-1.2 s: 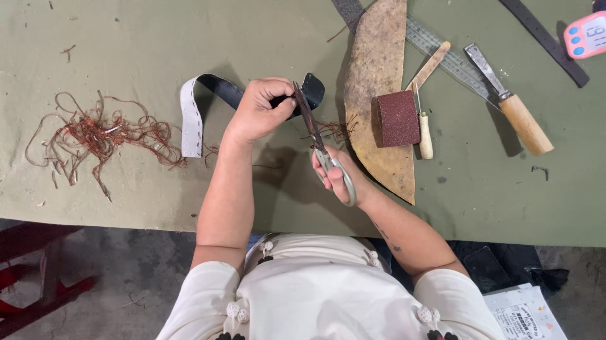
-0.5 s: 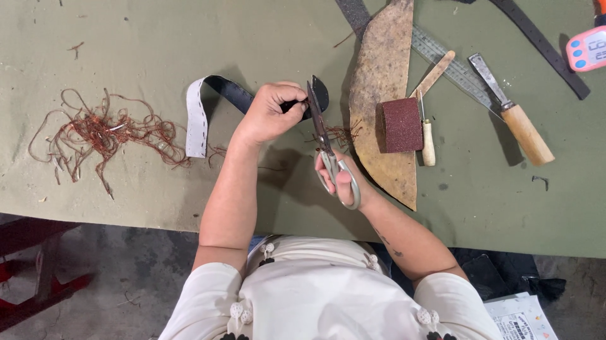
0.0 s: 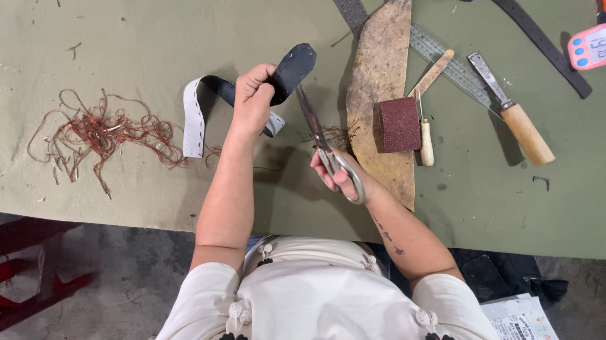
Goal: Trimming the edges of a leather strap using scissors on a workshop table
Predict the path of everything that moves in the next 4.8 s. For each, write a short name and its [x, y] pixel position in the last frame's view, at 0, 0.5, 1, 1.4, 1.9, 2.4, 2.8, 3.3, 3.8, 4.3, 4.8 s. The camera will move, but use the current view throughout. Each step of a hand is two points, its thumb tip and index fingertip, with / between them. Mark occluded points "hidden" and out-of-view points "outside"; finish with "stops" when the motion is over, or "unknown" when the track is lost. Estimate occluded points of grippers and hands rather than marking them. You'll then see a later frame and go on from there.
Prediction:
black leather strap with white backing: [225, 90] [223, 90] [224, 90] [227, 92] [232, 96] [255, 109] [257, 107] [256, 108] [253, 103] [261, 107] [271, 115]
large metal scissors: [326, 153] [321, 151] [323, 149] [325, 148] [404, 118] [400, 116] [394, 112] [395, 113] [398, 112] [402, 106] [410, 107]
left hand: [271, 88]/[285, 87] [284, 91]/[291, 77] [291, 87]/[299, 83] [297, 87]/[304, 83] [299, 86]/[307, 81] [343, 124]/[347, 122] [345, 123]/[349, 121] [346, 122]/[349, 120] [328, 103]/[329, 102] [351, 131]/[347, 130] [338, 126]/[337, 126]
right hand: [343, 179]/[312, 166] [339, 175]/[311, 167] [342, 173]/[312, 165] [346, 180]/[313, 164] [414, 165]/[367, 142] [353, 126]/[368, 118] [351, 126]/[366, 120] [353, 126]/[366, 120] [356, 126]/[367, 122] [358, 120]/[379, 109] [373, 119]/[387, 110]

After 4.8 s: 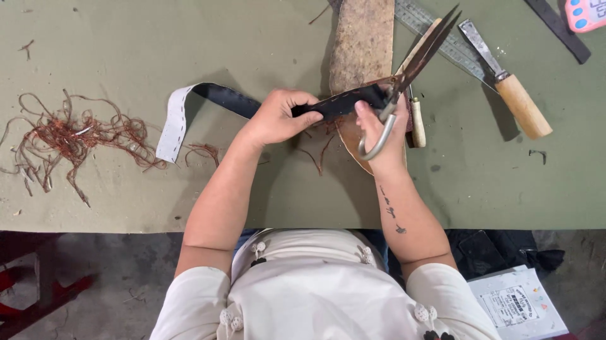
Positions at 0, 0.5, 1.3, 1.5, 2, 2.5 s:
black leather strap with white backing: [248, 106] [225, 73] [222, 90] [208, 94] [204, 94] [213, 95]
large metal scissors: [398, 87] [309, 151] [305, 141] [300, 145] [304, 139] [306, 142]
left hand: [322, 113]/[321, 113] [254, 62]/[257, 62] [246, 68]/[251, 84] [248, 79]/[266, 84] [247, 82]/[262, 80] [263, 85]/[275, 91]
right hand: [359, 102]/[374, 92] [335, 190]/[294, 161] [319, 161]/[297, 164] [318, 164]/[296, 169] [331, 159]/[297, 165] [328, 168]/[300, 167]

